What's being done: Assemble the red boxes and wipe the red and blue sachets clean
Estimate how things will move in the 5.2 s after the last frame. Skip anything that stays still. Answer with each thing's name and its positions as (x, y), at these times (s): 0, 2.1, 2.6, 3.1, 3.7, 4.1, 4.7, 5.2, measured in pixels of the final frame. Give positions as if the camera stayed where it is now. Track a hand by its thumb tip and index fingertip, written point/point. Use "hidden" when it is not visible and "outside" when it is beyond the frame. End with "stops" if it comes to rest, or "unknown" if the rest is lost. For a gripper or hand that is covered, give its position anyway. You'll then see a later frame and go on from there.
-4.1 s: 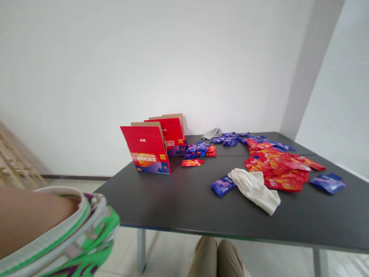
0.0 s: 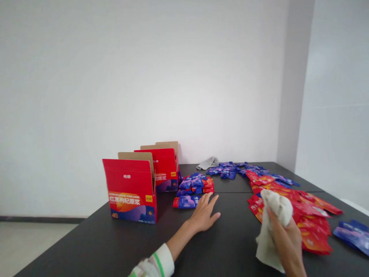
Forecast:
white cloth: (273, 223) hidden (240, 243) (246, 228) (312, 220) (284, 217) (246, 236) (263, 231)
red sachet: hidden (242, 213) (227, 241) (188, 195) (196, 196) (196, 196) (196, 196) hidden
red sachet: hidden hidden hidden hidden (265, 215) (269, 214) (232, 230) (206, 187)
left hand: (219, 215)/(218, 195) (235, 218)/(240, 218) (223, 246)/(229, 248) (202, 198)/(200, 191) (274, 239)/(271, 212) (269, 223)/(268, 214) (227, 238)/(226, 239) (200, 188)/(198, 188)

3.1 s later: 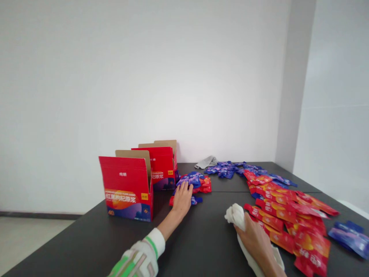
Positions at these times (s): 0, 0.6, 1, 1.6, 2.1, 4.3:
white cloth: (241, 229) (305, 222) (278, 219) (240, 238) (257, 232) (237, 249)
red sachet: (183, 195) (192, 196) (192, 196) (192, 196) hidden hidden
red sachet: hidden (260, 217) (264, 216) (226, 231) (202, 188) (198, 199)
blue sachet: (351, 238) (351, 238) (351, 238) (351, 238) (351, 238) (246, 232)
left hand: (197, 198)/(196, 191) (268, 240)/(266, 213) (263, 224)/(263, 215) (220, 239)/(220, 240) (196, 188)/(194, 188) (233, 238)/(238, 242)
right hand: (239, 227)/(242, 225) (308, 215)/(316, 215) (282, 208)/(285, 206) (236, 232)/(237, 225) (253, 221)/(256, 218) (243, 246)/(239, 231)

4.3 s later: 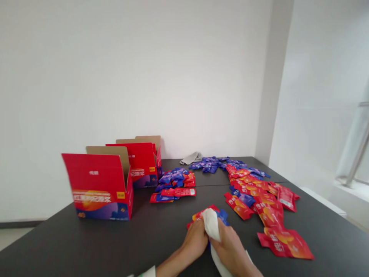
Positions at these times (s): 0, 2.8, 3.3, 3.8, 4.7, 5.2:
white cloth: (213, 235) hidden (228, 208) (236, 201) (234, 223) (216, 227)
blue sachet: (222, 219) hidden (175, 183) stops

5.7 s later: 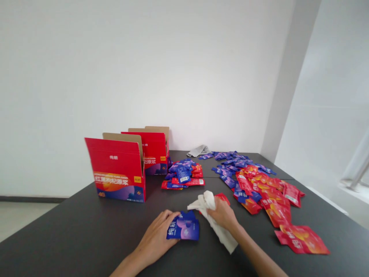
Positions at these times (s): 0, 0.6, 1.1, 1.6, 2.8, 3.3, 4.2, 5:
white cloth: (212, 215) (218, 218) (229, 228) (210, 249) hidden (221, 251) hidden (249, 228)
blue sachet: (184, 229) (192, 220) (214, 240) (218, 233) (220, 247) (214, 266) (220, 249) (170, 173)
blue sachet: (186, 216) (180, 222) (175, 226) stops
left hand: (177, 238)/(182, 216) (183, 220)/(185, 221) (197, 240)/(204, 223) (201, 242)/(204, 224) (213, 257)/(214, 254) (210, 259)/(211, 261) (210, 259)/(213, 259) (175, 166)/(176, 167)
right hand: (209, 210)/(212, 205) (214, 204)/(215, 198) (226, 237)/(224, 224) (217, 239)/(217, 229) unknown

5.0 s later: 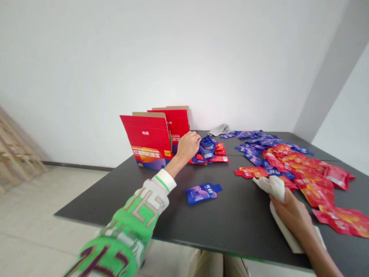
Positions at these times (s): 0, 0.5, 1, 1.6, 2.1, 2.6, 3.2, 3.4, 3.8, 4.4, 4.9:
white cloth: (278, 202) (275, 201) (275, 198) (264, 191) (243, 194) (224, 200) (225, 207) (248, 206) (233, 210) (233, 211) (248, 205)
blue sachet: (202, 193) (207, 191) (205, 192) (213, 211) (225, 209) (232, 206) (240, 203) (232, 209) (236, 204) (231, 216) (234, 212)
left hand: (200, 140)/(201, 141) (209, 199)/(209, 178) (212, 203)/(202, 187) (216, 196)/(215, 194) (216, 203)/(218, 204) unknown
right hand: (273, 196)/(277, 189) (272, 197)/(275, 192) (270, 196)/(273, 187) (263, 201)/(265, 189) (240, 207)/(241, 192) (237, 212)/(234, 193) (240, 209)/(237, 194) (245, 206)/(243, 194) (242, 204)/(240, 195) (243, 205)/(241, 196) (246, 203)/(242, 194)

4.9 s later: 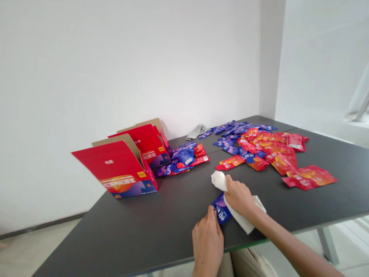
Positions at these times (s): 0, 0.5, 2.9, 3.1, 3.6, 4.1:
white cloth: (231, 199) (218, 202) hidden hidden hidden (227, 193)
red sachet: (231, 163) (231, 163) (231, 163) (231, 163) (228, 166) (234, 182)
left hand: (211, 219)/(213, 213) (209, 222)/(212, 211) (218, 178)/(216, 164) (232, 176)/(225, 160) (227, 175)/(222, 168) (217, 193)/(220, 194)

